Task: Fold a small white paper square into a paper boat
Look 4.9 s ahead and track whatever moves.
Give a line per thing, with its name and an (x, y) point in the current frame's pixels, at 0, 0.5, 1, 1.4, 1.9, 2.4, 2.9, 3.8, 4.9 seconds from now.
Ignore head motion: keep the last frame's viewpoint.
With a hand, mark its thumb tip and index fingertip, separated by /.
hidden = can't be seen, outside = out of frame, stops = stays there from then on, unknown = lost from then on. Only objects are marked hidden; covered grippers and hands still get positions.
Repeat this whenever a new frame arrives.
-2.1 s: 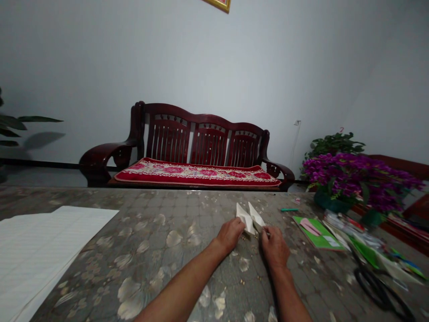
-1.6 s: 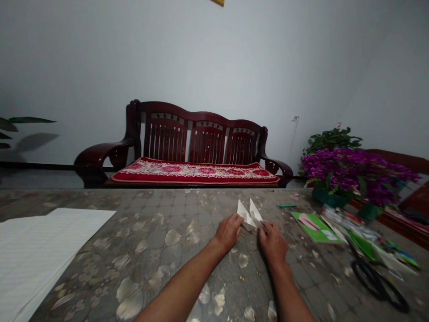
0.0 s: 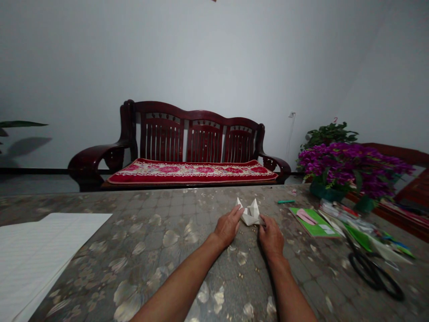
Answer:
white paper boat: (246, 216) (245, 214) (192, 228) (171, 222) (168, 235) (173, 230) (171, 230) (167, 230) (166, 232)
white paper boat: (255, 212) (258, 208) (241, 216) stops
left hand: (236, 224)/(245, 211) (232, 228)/(242, 215) (185, 251)/(193, 245) (165, 234)/(162, 239) (161, 239)/(161, 242) (168, 244)/(169, 222) (162, 249)/(170, 221) (164, 240)/(164, 237) (160, 239)/(162, 247)
right hand: (263, 226)/(259, 216) (267, 221)/(263, 214) (212, 246)/(203, 239) (199, 219)/(192, 210) (168, 242)/(176, 220) (165, 245)/(174, 221) (164, 247)/(169, 225) (168, 246)/(175, 224) (170, 242)/(178, 241)

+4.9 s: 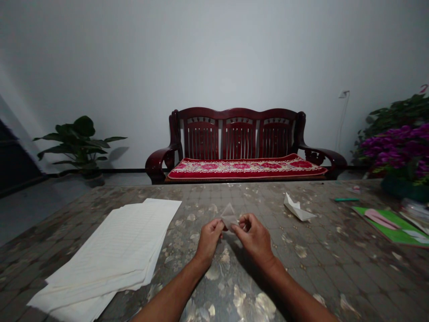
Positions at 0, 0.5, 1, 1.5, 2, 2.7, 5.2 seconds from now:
white paper boat: (229, 217) (232, 231) (233, 237) (233, 236) (232, 234) (231, 234) (226, 243)
left hand: (227, 222)/(227, 229) (227, 220)/(230, 226) (232, 224)/(235, 229) (233, 226)/(235, 230) (232, 224)/(233, 226) (228, 220)/(231, 226) (226, 242)/(229, 227)
right hand: (234, 226)/(240, 226) (240, 218)/(235, 224) (233, 225)/(231, 231) (232, 226)/(232, 233) (233, 226)/(232, 230) (231, 226)/(231, 231) (231, 232)/(233, 236)

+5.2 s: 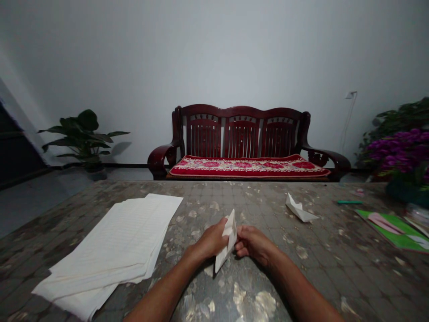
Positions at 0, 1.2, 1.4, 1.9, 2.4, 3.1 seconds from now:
white paper boat: (227, 241) (226, 248) (229, 250) (233, 247) (230, 239) (230, 239)
left hand: (226, 240)/(230, 225) (229, 223)/(229, 230) (232, 228)/(232, 226) (227, 285)/(228, 227) (213, 247)/(217, 248) (210, 243)/(214, 245)
right hand: (233, 230)/(234, 235) (240, 223)/(239, 224) (239, 224)/(240, 227) (242, 220)/(245, 228) (243, 222)/(242, 226) (244, 243)/(240, 239)

